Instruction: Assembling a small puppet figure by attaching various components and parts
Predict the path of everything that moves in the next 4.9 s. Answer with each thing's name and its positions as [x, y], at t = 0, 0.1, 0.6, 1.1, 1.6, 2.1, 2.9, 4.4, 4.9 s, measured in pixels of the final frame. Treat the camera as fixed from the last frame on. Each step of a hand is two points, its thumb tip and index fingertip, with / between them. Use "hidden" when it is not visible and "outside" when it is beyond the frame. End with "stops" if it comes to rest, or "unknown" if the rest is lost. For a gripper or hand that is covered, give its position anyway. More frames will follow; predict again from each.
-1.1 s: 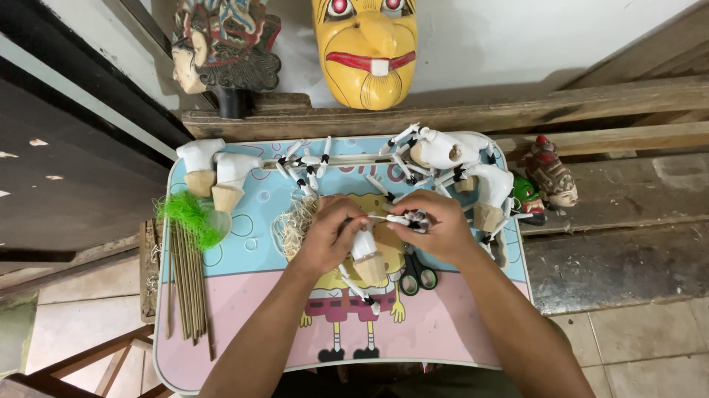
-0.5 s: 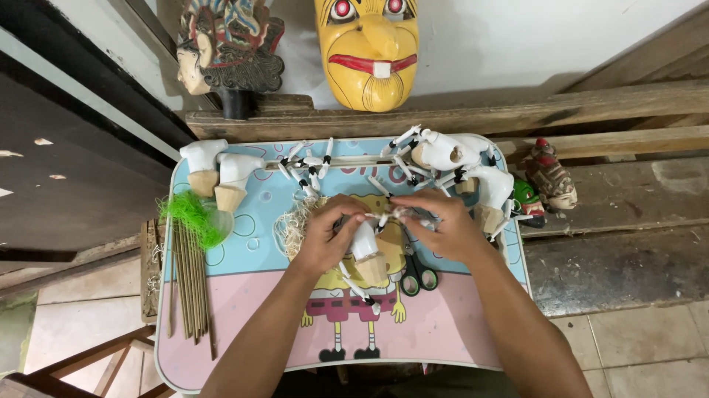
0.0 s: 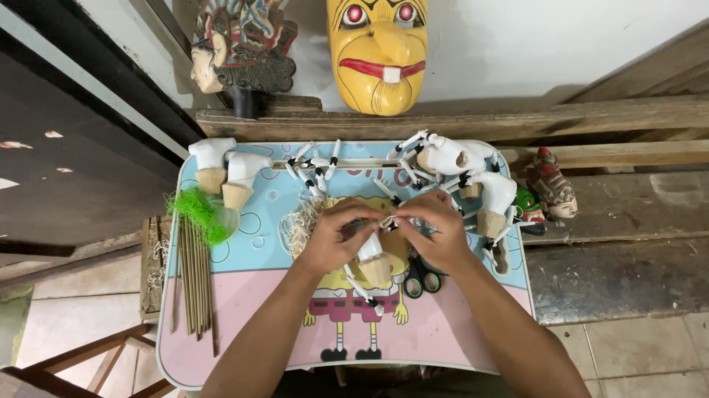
white and black jointed puppet arm: [412, 222] [412, 222] [409, 227] [409, 229] [410, 227] [412, 225] [417, 231] [398, 227] [398, 225]
left hand: [380, 223]/[384, 218] [379, 223]/[382, 215] [373, 218]/[375, 216] [383, 232]/[385, 203] [382, 224]/[383, 222] [304, 186]/[307, 185] [385, 237]/[384, 232] [377, 220]/[380, 220] [377, 219]/[378, 217]

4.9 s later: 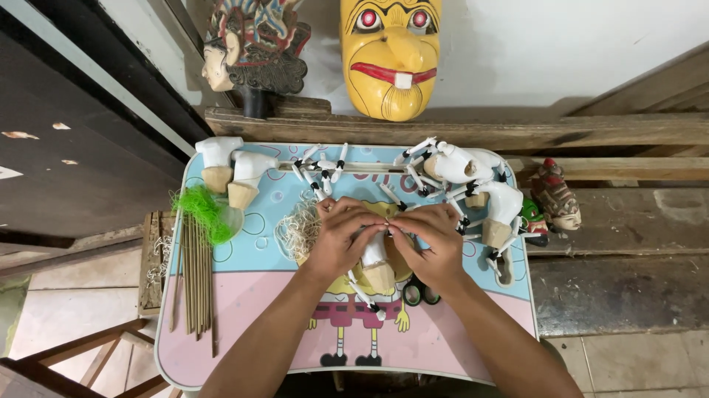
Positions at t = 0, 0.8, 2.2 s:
white and black jointed puppet arm: [404, 233] [404, 229] [415, 248]

